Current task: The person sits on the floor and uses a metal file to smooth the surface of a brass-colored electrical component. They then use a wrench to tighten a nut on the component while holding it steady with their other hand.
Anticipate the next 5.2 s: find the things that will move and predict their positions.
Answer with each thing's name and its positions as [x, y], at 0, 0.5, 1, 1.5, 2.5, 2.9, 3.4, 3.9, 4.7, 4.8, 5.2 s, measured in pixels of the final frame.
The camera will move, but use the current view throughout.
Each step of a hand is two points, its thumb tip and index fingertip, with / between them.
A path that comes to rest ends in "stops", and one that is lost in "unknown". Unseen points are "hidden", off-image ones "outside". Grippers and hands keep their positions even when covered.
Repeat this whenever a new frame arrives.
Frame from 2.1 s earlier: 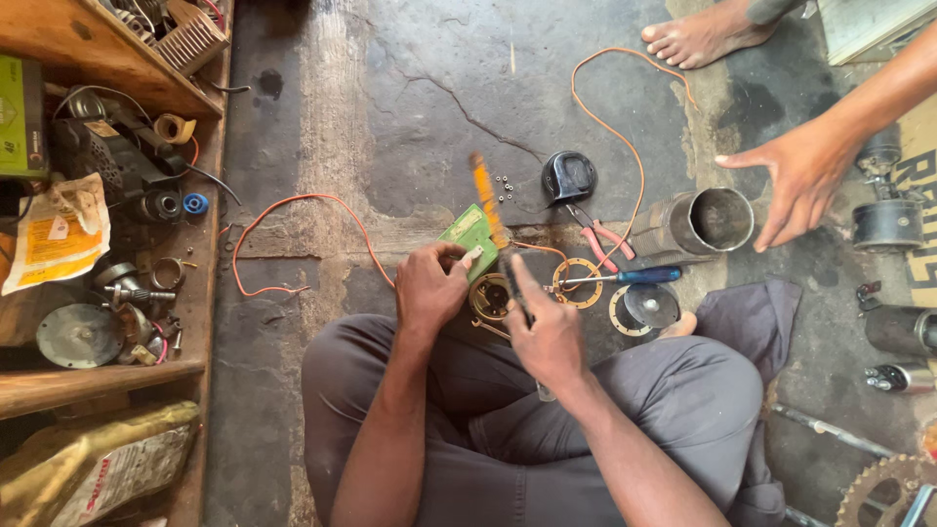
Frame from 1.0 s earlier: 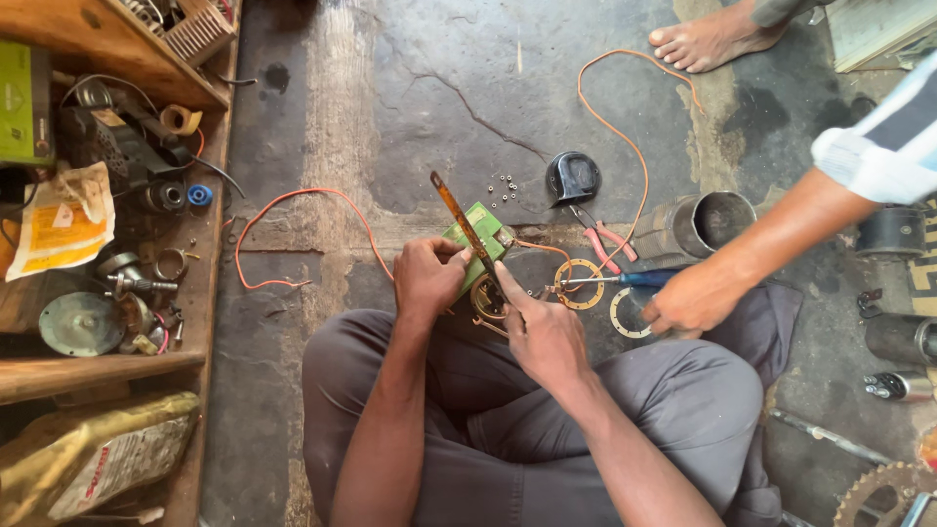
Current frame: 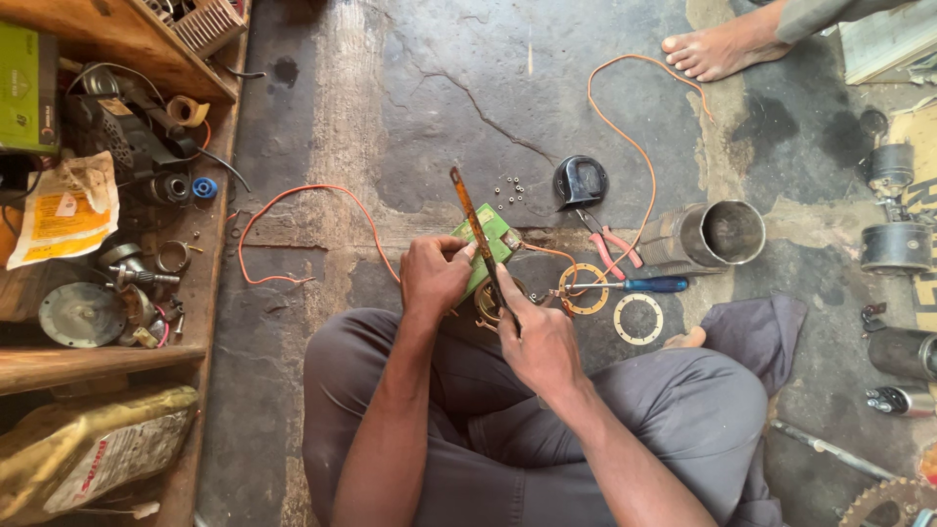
orange hacksaw blade: [492, 272] [491, 269] [493, 266] [503, 259] [585, 225] [579, 243] [598, 240] [580, 254] [563, 252] stops
small silver contact strip: [474, 247] [476, 251] [477, 255] [481, 254] [482, 239] [485, 239] [488, 243] [500, 259] [524, 272] [527, 272] [527, 263]
left hand: [470, 248]/[459, 243] [473, 251]/[464, 247] [469, 253]/[466, 246] [472, 251]/[467, 246] [468, 244]/[477, 237] [470, 245]/[477, 236] [477, 246]/[479, 239] [486, 259]/[492, 252] [506, 270]/[509, 258] [510, 273]/[511, 261] [514, 271]/[515, 258]
right hand: [504, 315]/[501, 264] [500, 309]/[497, 258] [504, 306]/[499, 256] [509, 296]/[505, 248] [584, 262]/[606, 239] [584, 262]/[593, 232] [604, 253]/[607, 221] [612, 272]/[612, 254] [544, 280]/[540, 249] [534, 280]/[530, 263] [529, 266]/[522, 263]

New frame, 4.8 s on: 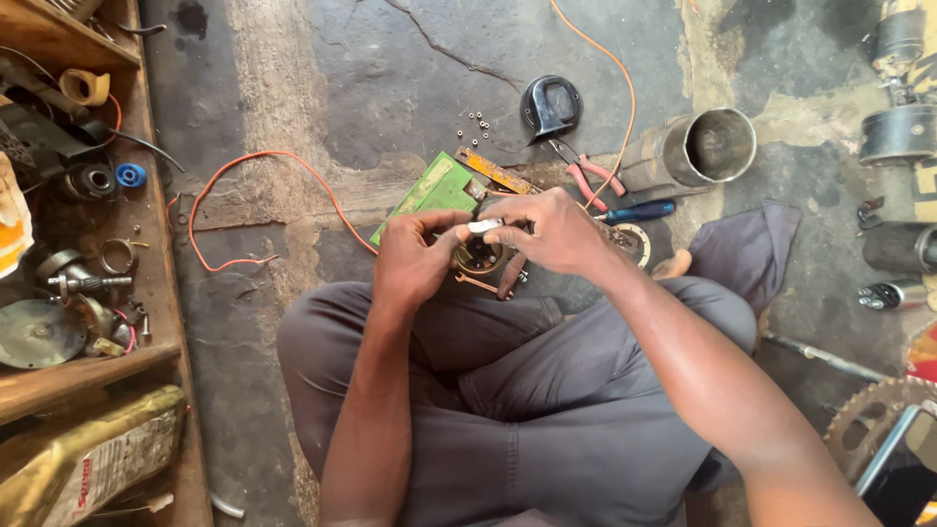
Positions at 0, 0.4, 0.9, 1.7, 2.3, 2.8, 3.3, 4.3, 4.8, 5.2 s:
small silver contact strip: [485, 225] [483, 217] [503, 235] [514, 249] [542, 239] [551, 243] [553, 252] [555, 266] stops
green battery: [432, 196] [432, 196] [430, 201] [403, 228] [424, 211] stops
round brass horn body with bracket: [479, 253] [479, 253] [479, 253] [479, 253] [479, 253] [479, 253] [489, 268] stops
left hand: [466, 229]/[466, 216] [469, 227]/[469, 212] [433, 248]/[405, 163] [478, 245]/[457, 198] [465, 287]/[460, 276] [479, 279]/[464, 272] [487, 285]/[466, 256] [489, 285]/[471, 255] [489, 282]/[473, 254] [477, 274]/[474, 260]
right hand: [491, 234]/[485, 216] [485, 219]/[478, 216] [495, 246]/[499, 233] [509, 257]/[496, 248] [550, 240]/[527, 230] [563, 255]/[548, 246] [560, 251]/[556, 248] [567, 250]/[570, 237] [552, 258]/[569, 252] [557, 260]/[568, 266]

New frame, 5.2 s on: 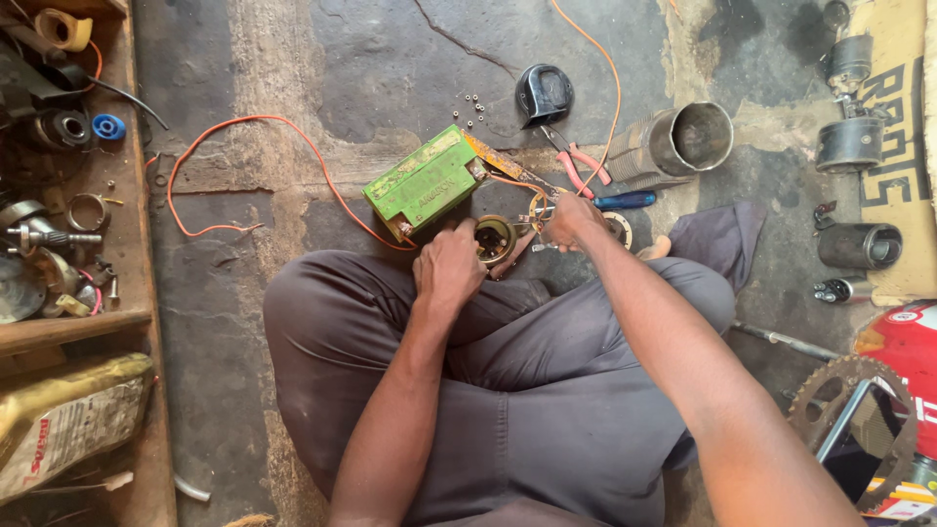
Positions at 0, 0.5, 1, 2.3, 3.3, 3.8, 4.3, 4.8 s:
small copper-tipped contact strip: hidden [524, 221] [510, 223] [523, 224] [524, 226] [582, 283] [576, 307] [569, 302]
round brass horn body with bracket: [492, 239] [506, 234] [524, 229] stops
grey-purple cloth rag: [717, 240] [717, 240] [717, 240] [721, 229] [736, 271] [652, 311] [669, 299] [653, 296]
left hand: [476, 244]/[472, 230] [510, 228]/[506, 225] [495, 225]/[497, 212] [513, 227]/[515, 214] [516, 231]/[520, 225] [573, 288]/[580, 281] [577, 309]/[578, 301] [564, 307]/[562, 291]
right hand: [549, 238]/[560, 244] [535, 230]/[544, 223] [518, 227]/[524, 199] [734, 255]/[752, 261] [805, 280]/[790, 281] [658, 332]/[651, 318] [591, 311]/[591, 290] [606, 293]/[602, 278]

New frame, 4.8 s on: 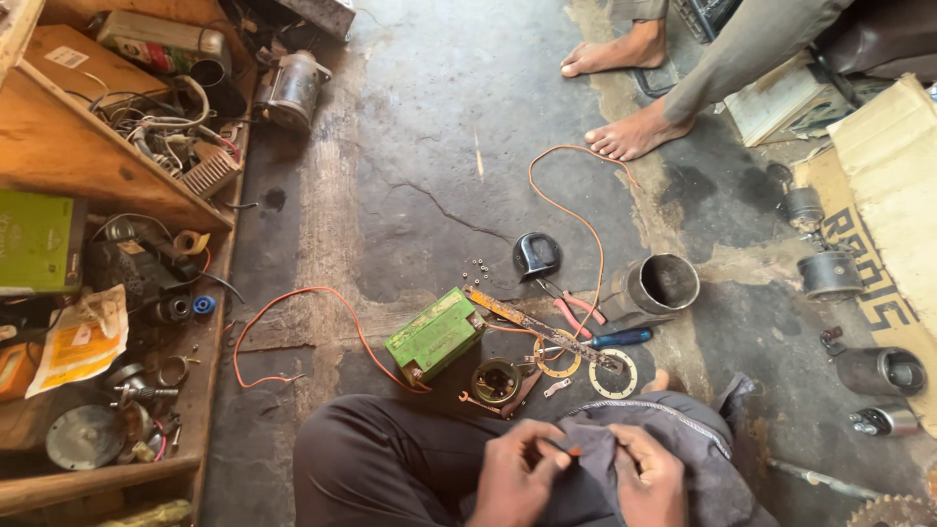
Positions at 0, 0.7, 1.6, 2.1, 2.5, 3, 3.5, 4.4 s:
small copper-tipped contact strip: [570, 452] [566, 443] [550, 436] [557, 455] [571, 440] [559, 444] [539, 413] [455, 391]
grey-purple cloth rag: [666, 446] [669, 449] [669, 450] [664, 462] [677, 456] [677, 452] [804, 393] [782, 390]
left hand: [565, 458]/[561, 441] [558, 444]/[559, 417] [543, 430]/[546, 426] [545, 455]/[546, 431] [539, 448]/[549, 438] [551, 447]/[558, 442] [530, 422]/[526, 398] [442, 378]/[444, 363]
right hand: [616, 444]/[608, 427] [597, 446]/[595, 429] [594, 441]/[594, 423] [572, 456]/[576, 442] [595, 441]/[592, 428] [635, 431]/[631, 415] [681, 409]/[689, 391] [588, 382]/[586, 379]

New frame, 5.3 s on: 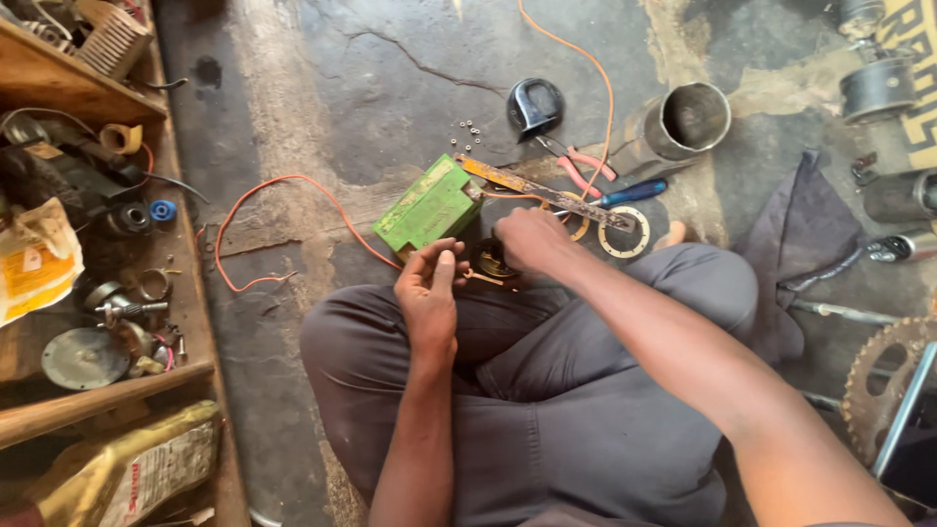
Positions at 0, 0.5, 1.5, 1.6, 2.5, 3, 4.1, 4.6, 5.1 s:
orange hacksaw blade: [546, 195] [546, 195] [534, 190] [534, 189] [540, 139] [461, 212] [442, 213] stops
round brass horn body with bracket: [495, 258] [473, 236] [409, 271] [413, 272] [395, 190] [382, 195] [383, 201] stops
left hand: [447, 255]/[450, 241] [453, 248]/[449, 222] [373, 267]/[415, 214] [375, 263]/[419, 215] [413, 181]/[406, 154] [393, 178]/[400, 175] [387, 182]/[398, 180] stops
right hand: [513, 245]/[512, 240] [496, 256]/[490, 236] [552, 192]/[543, 174] [551, 192]/[543, 175] [541, 151]/[547, 137] [476, 225]/[451, 172] [480, 252]/[449, 200] [480, 253]/[450, 199] [480, 259]/[451, 207]

